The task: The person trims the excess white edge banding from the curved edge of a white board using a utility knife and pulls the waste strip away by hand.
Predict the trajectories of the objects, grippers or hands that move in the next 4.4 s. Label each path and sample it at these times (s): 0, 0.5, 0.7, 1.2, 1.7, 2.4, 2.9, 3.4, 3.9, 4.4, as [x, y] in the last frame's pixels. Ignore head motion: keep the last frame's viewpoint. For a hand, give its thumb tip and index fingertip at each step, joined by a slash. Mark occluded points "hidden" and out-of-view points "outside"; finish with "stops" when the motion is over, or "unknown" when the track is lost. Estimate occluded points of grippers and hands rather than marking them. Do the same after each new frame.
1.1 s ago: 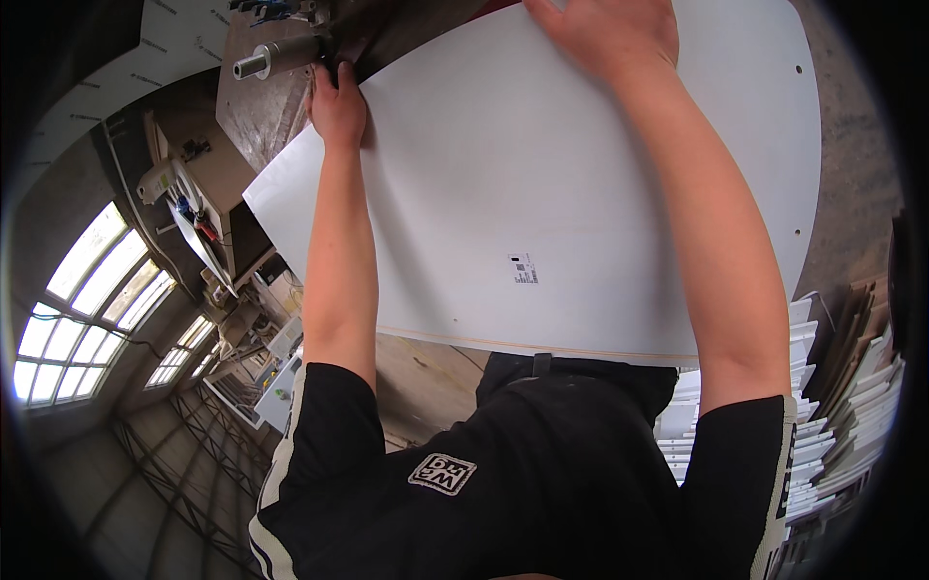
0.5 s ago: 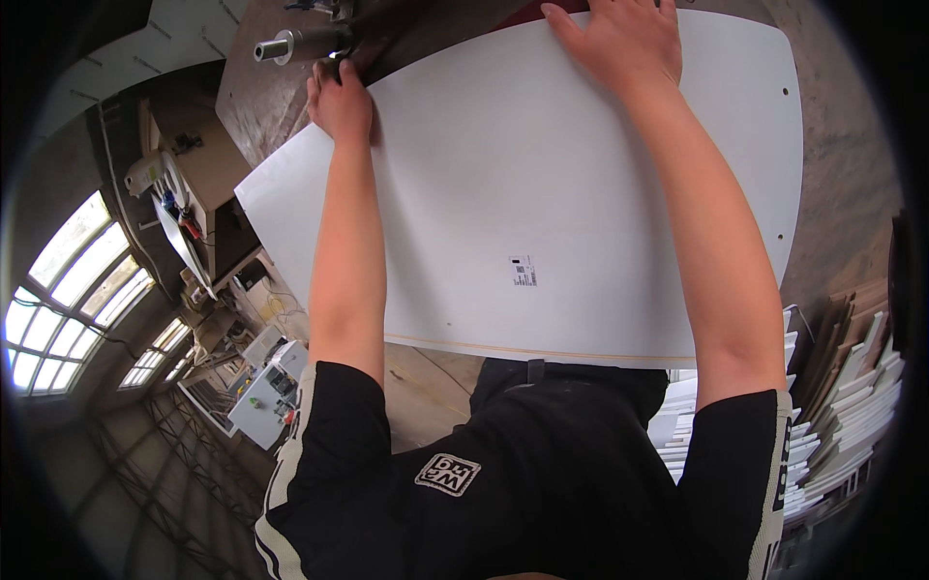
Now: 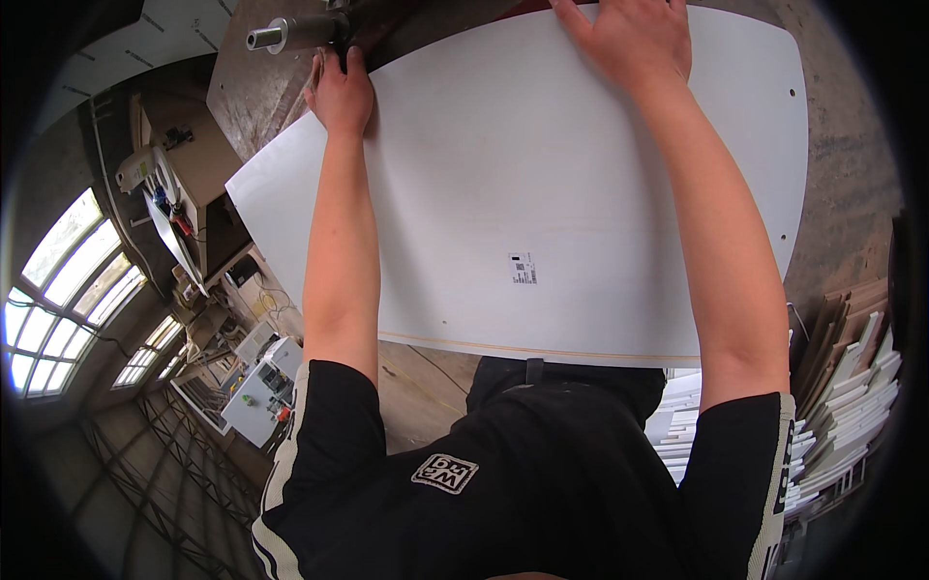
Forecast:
large white board with label: [514, 188] [515, 189] [514, 189] [494, 195] [487, 194] [419, 184] [388, 235] [349, 210] [350, 204] [341, 223]
left hand: [356, 51]/[325, 43] [355, 51]/[325, 43] [355, 52]/[328, 43] [392, 235]/[383, 223] [486, 321]/[505, 315] [416, 294]/[419, 281] [436, 339]/[438, 335] [349, 310]/[353, 306] [348, 305]/[353, 301] [363, 281]/[339, 275]

